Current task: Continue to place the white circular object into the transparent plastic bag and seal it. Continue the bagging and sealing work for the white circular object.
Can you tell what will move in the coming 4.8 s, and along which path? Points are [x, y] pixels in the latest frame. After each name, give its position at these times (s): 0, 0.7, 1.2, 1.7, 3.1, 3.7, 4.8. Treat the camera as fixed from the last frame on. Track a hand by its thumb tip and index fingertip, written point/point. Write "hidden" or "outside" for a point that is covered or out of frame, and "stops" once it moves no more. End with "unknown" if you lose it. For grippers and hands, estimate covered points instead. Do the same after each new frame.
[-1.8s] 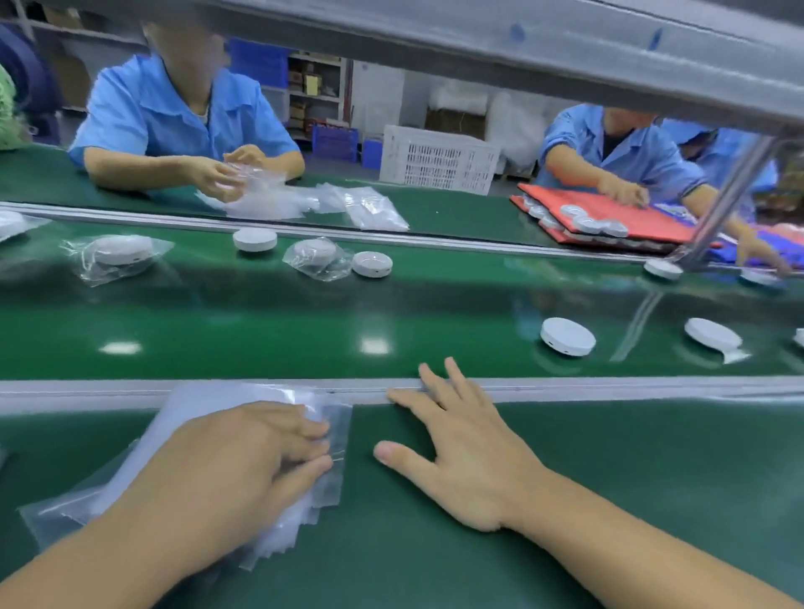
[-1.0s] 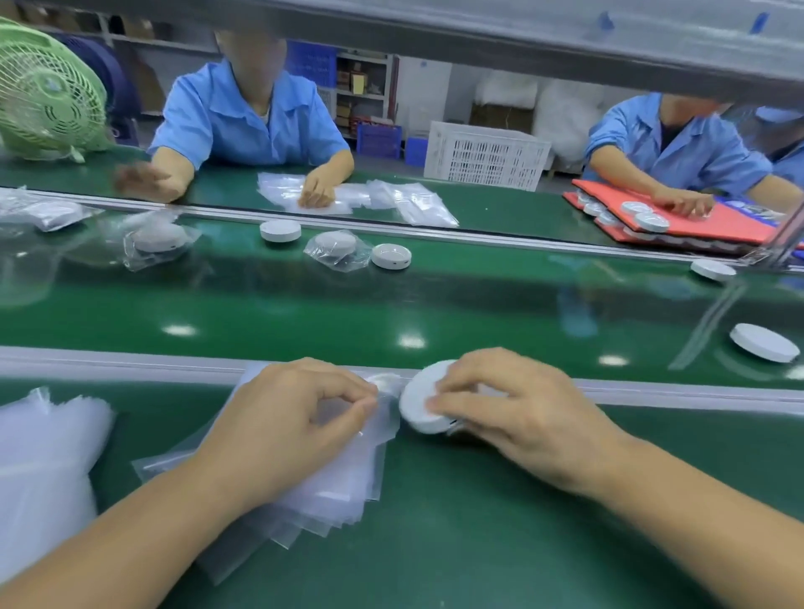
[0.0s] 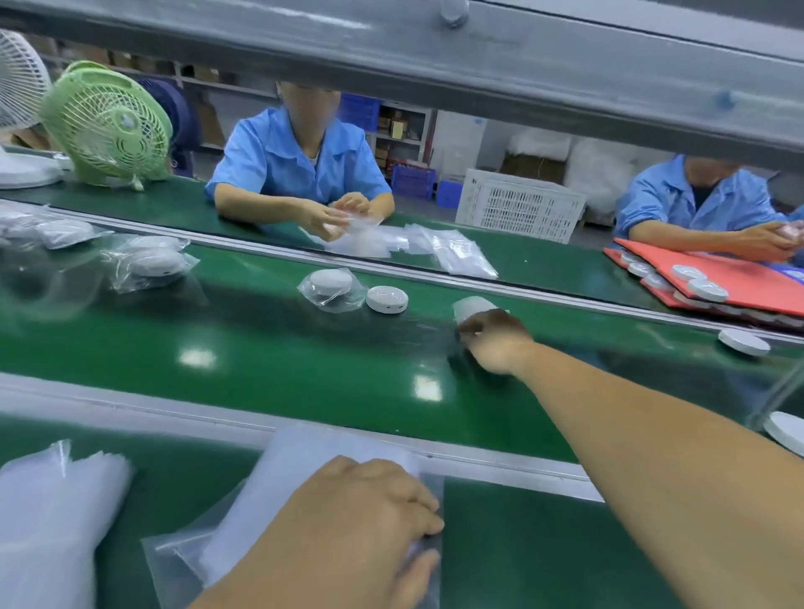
white round disc: [476, 315] [472, 333] stops
white round disc: [788, 432] [788, 432] [788, 432] [707, 411] [470, 305] [403, 350] [403, 350]
small clear plastic bag: [472, 311] [134, 272] stops
small clear plastic bag: hidden hidden hidden [463, 533] [455, 301] [401, 355] [401, 355]
left hand: [444, 599]/[449, 578] [459, 570]/[478, 526] [459, 575]/[465, 533] [437, 540]/[450, 527] [356, 411]/[311, 469] [392, 417]/[323, 516] [381, 426]/[318, 499]
right hand: [475, 334]/[459, 331] [469, 529]/[457, 473] [482, 513]/[469, 470] [704, 422]/[709, 401] [480, 309]/[479, 312] [476, 591]/[465, 588] [492, 543]/[486, 535]

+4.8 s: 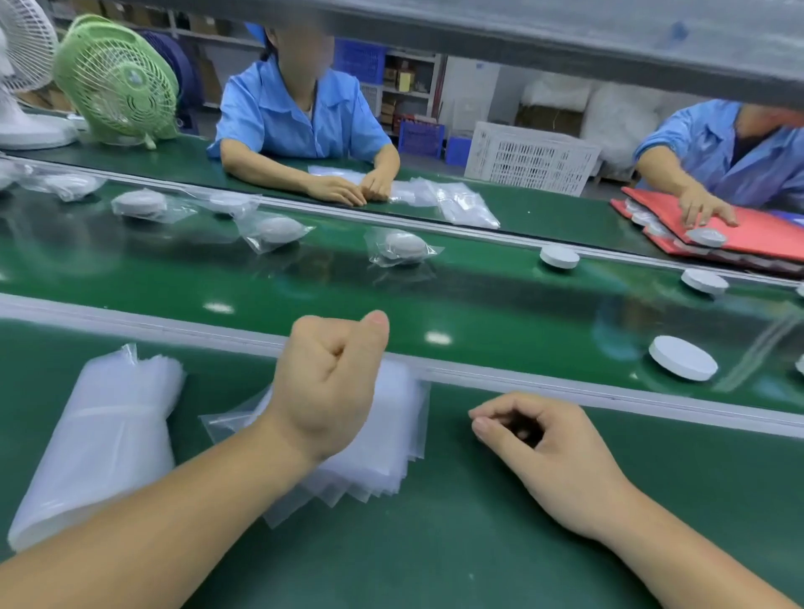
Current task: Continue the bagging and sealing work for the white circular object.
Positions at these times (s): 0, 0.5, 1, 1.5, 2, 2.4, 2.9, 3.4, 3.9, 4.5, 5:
white round disc: [683, 358] [683, 358] [609, 329] [472, 391] [458, 318] [481, 253] [356, 199] stops
white round disc: hidden [683, 330] [683, 330] [683, 330] [683, 330] [683, 330] [683, 330] [683, 330] [568, 326] [463, 368] [479, 258]
small clear plastic bag: hidden [417, 395] [436, 416] [450, 408] [460, 321] [481, 253] [350, 214] stops
small clear plastic bag: hidden hidden hidden hidden hidden hidden hidden hidden [423, 362] [474, 363] [476, 252]
left hand: [381, 318]/[335, 369] [421, 408]/[416, 407] [452, 426]/[449, 416] [485, 441]/[483, 385] [443, 385]/[439, 350] [453, 413]/[448, 407] [439, 425]/[426, 429] [440, 429]/[444, 412] [423, 384]/[434, 390] [450, 378]/[447, 361] [417, 389]/[413, 361]
right hand: [475, 426]/[470, 417] [527, 381]/[532, 344] [610, 344]/[600, 320] [491, 419]/[486, 393] [465, 291]/[470, 280] [469, 269]/[462, 274] [477, 460]/[459, 427] [541, 380]/[544, 349] [570, 339]/[559, 316] [449, 402]/[447, 366] [489, 249]/[473, 243]

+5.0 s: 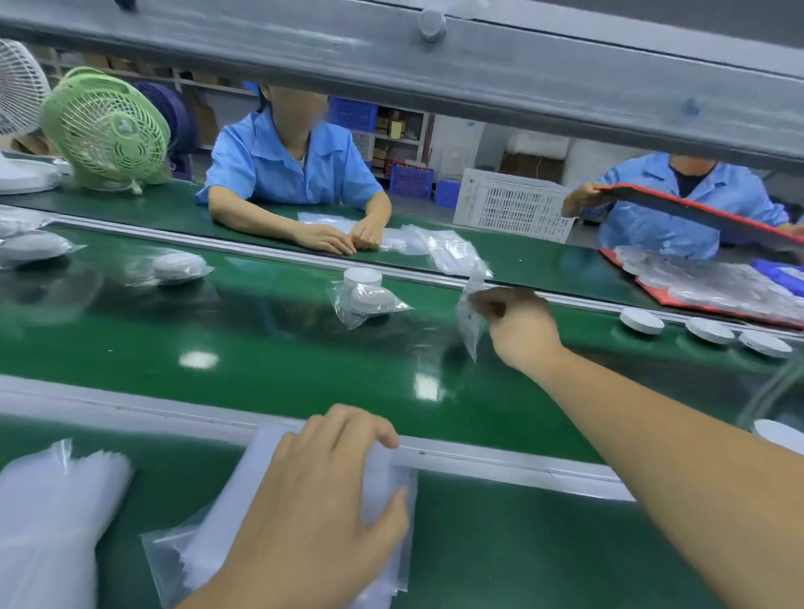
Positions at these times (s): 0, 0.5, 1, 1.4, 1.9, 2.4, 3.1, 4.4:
white round disc: [475, 320] [409, 309] stops
white round disc: [781, 436] [781, 436] [781, 436] [781, 436] [676, 417] [515, 539] [444, 346] [301, 279]
white round disc: outside outside outside outside outside outside outside [603, 546]
small clear plastic bag: [472, 314] [411, 312] stops
small clear plastic bag: hidden hidden hidden [428, 515] [428, 513] [454, 543] [448, 347] [301, 279]
left hand: [409, 496]/[404, 459] [401, 487]/[377, 488] [415, 509]/[408, 502] [421, 525]/[422, 519] [415, 501]/[420, 513] [448, 535]/[439, 444] [420, 474]/[424, 421] [433, 509]/[431, 516]
right hand: [485, 308]/[468, 301] [438, 467]/[424, 458] [452, 524]/[442, 487] [484, 466]/[482, 440] [662, 425]/[662, 403] [479, 500]/[494, 441] [465, 316]/[458, 317] [568, 456]/[555, 467]

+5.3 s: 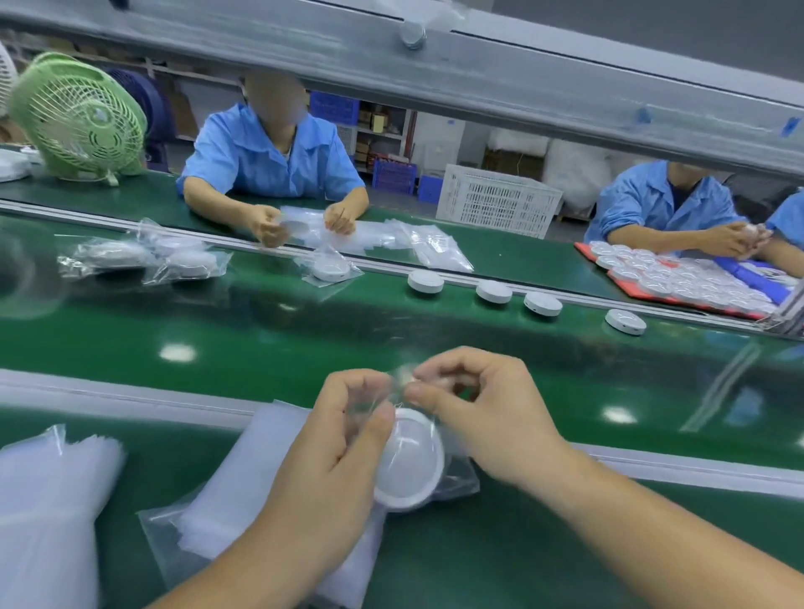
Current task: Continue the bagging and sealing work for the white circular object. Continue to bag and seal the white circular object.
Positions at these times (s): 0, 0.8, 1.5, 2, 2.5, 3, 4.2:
white round disc: [404, 458] [423, 310] stops
small clear plastic bag: [417, 446] [422, 313] stops
left hand: [394, 398]/[397, 385] [411, 509]/[410, 490] [415, 516]/[427, 489] [414, 518]/[416, 508] [415, 517]/[417, 501] [419, 517]/[419, 497] [418, 516]/[419, 492]
right hand: [398, 394]/[408, 376] [422, 455]/[395, 434] [436, 501]/[423, 467] [430, 506]/[413, 486] [431, 504]/[418, 487] stops

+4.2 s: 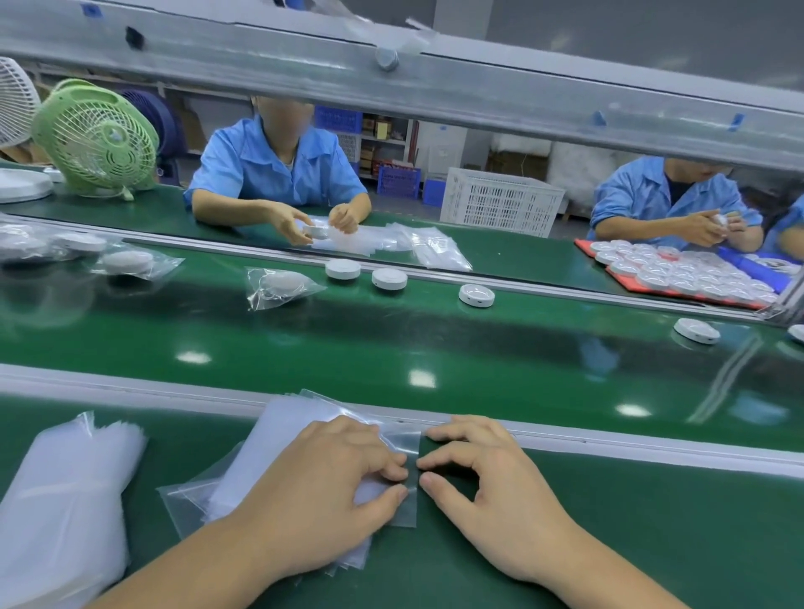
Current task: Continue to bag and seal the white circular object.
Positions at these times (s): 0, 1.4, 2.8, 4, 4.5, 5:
white round disc: hidden [748, 403] [748, 403] [748, 403] [748, 403] [628, 372]
left hand: [409, 489]/[412, 471] [410, 490]/[411, 472] [410, 487]/[412, 473] [407, 493]/[394, 488] [411, 501]/[395, 501] [419, 490]/[407, 501]
right hand: [424, 479]/[413, 468] [427, 479]/[414, 466] [424, 476]/[413, 475] [421, 474]/[416, 461] [426, 470]/[419, 460] [606, 385]/[630, 355]

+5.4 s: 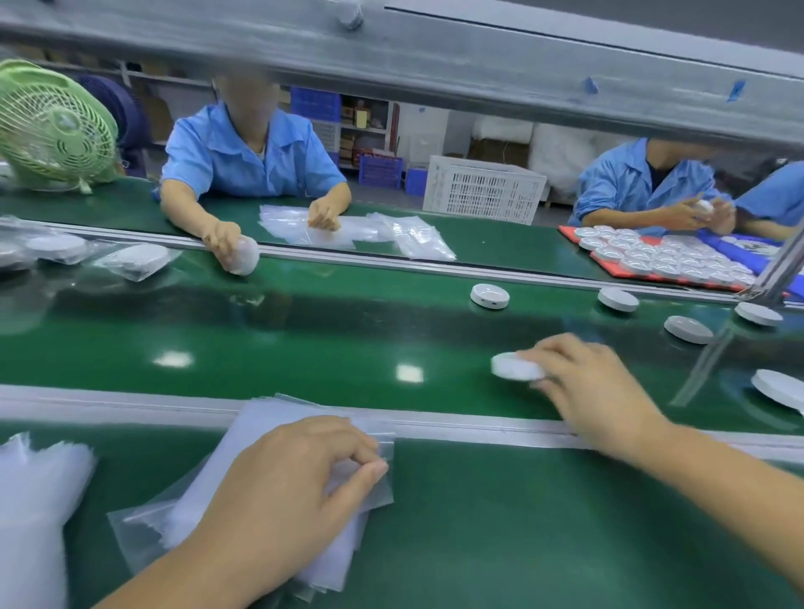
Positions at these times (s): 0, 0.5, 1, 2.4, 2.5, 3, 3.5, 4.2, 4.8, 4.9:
white round disc: [518, 367] [369, 491] [452, 311] [436, 297] stops
white round disc: [781, 389] [781, 389] [781, 389] [781, 389] [781, 389] [781, 389] [620, 373] [365, 444] [419, 285] [417, 302]
small clear plastic bag: [368, 462] [387, 491] [453, 304] [432, 297] stops
small clear plastic bag: hidden hidden hidden [368, 453] [369, 452] [378, 443] [385, 466] [380, 418] [420, 286] [420, 300]
left hand: [385, 471]/[380, 478] [430, 501]/[433, 432] [367, 457]/[368, 450] [365, 448]/[364, 456] [365, 449]/[361, 457] [383, 469]/[384, 476] [390, 478]/[392, 480] [422, 449]/[395, 388] [391, 467]/[391, 426] [386, 481]/[388, 445]
right hand: [536, 377]/[518, 357] [423, 465]/[424, 438] [476, 304]/[466, 301] [390, 477]/[372, 403] [386, 471]/[385, 389] [373, 460]/[382, 383] [615, 390]/[614, 363] [392, 430]/[393, 391] [432, 293]/[417, 291] [418, 322]/[415, 323]

